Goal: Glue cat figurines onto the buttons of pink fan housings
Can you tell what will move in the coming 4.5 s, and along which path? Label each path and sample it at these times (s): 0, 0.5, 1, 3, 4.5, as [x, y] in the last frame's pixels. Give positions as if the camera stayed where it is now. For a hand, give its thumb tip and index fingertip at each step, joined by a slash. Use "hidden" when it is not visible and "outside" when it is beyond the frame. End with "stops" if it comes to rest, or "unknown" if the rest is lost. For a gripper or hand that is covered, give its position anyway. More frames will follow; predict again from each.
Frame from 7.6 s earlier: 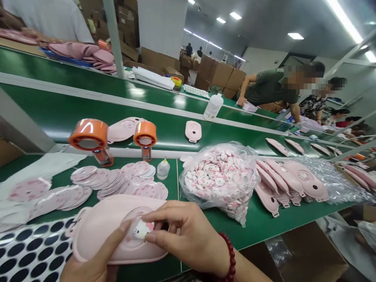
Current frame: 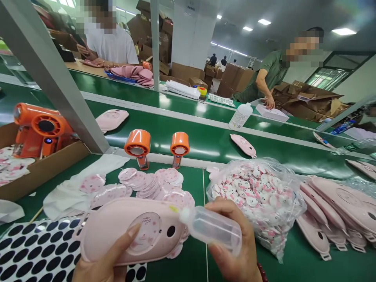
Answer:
pink oval fan housing: [130, 230] [131, 234] [131, 239] hidden [158, 233]
small clear glue bottle: [211, 227] [196, 255] [199, 256] [200, 174] [200, 174]
white and pink cat figurine: hidden hidden hidden [174, 227] [162, 233]
right hand: [206, 237]/[205, 215] [192, 262]/[187, 243] [195, 263]/[189, 242] [177, 235]/[169, 228] [172, 226]/[174, 205]

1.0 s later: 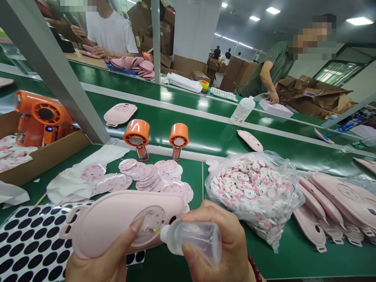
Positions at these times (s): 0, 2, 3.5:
pink oval fan housing: [126, 222] hidden [153, 218]
small clear glue bottle: [192, 240] [197, 165] [197, 165]
white and pink cat figurine: hidden [169, 214] [158, 220]
right hand: [187, 246]/[182, 226] [172, 222]/[164, 215] [168, 213]/[171, 195]

